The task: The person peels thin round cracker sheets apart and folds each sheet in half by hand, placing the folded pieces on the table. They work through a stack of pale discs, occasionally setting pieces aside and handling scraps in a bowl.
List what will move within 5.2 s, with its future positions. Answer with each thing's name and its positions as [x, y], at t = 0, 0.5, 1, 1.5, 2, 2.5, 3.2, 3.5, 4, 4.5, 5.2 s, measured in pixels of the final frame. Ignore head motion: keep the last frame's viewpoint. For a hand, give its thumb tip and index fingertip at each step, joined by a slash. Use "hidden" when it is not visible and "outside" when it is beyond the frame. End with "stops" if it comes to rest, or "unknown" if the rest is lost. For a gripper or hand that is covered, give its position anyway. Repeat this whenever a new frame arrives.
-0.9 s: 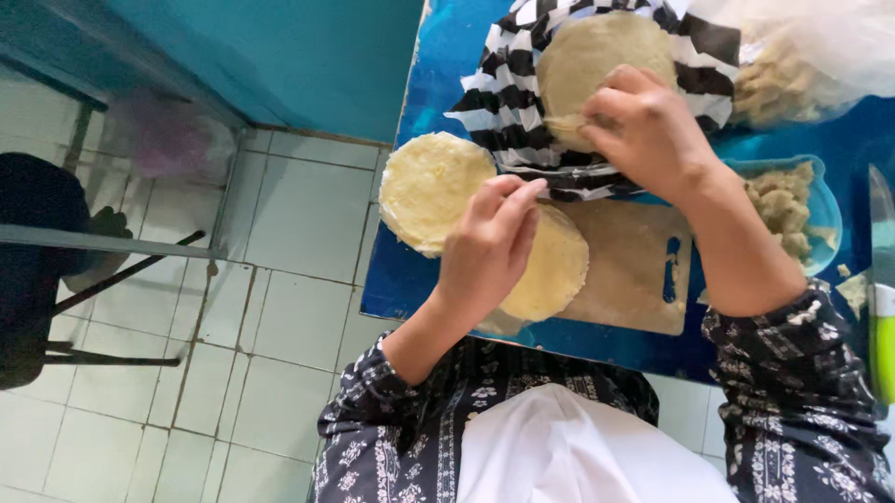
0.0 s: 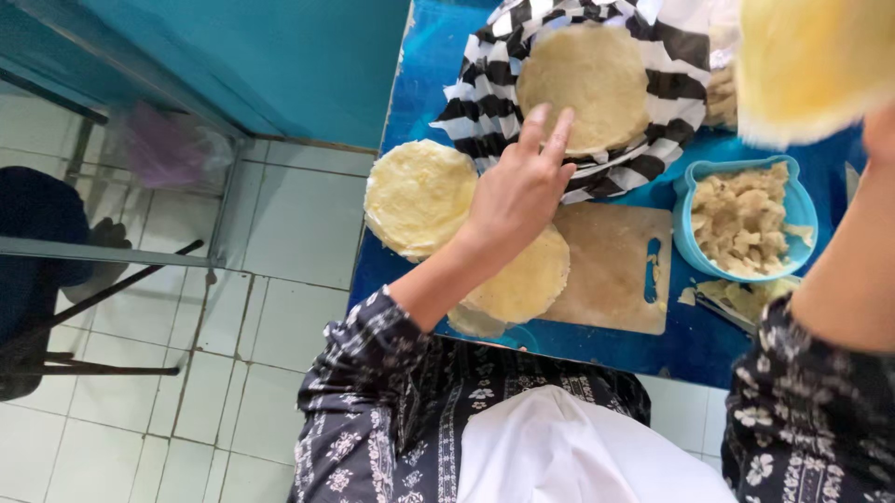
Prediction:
thin round pale cracker sheet: [580, 185] [591, 242] [621, 276] [779, 286] [656, 229] stops
layered round pale cracker sheets: [579, 199] [582, 255] [590, 254] [508, 256] [606, 254] [600, 275] [590, 282] [593, 278] [591, 268] stops
left hand: [578, 172]/[573, 117] [555, 250]/[593, 231] [575, 281]/[581, 252] [483, 250]/[499, 232] [600, 315]/[621, 282] [597, 316]/[586, 283] [573, 295]/[578, 285] [576, 302]/[574, 281] [559, 277]/[562, 261] [568, 301]/[569, 295] [561, 297]/[568, 298]

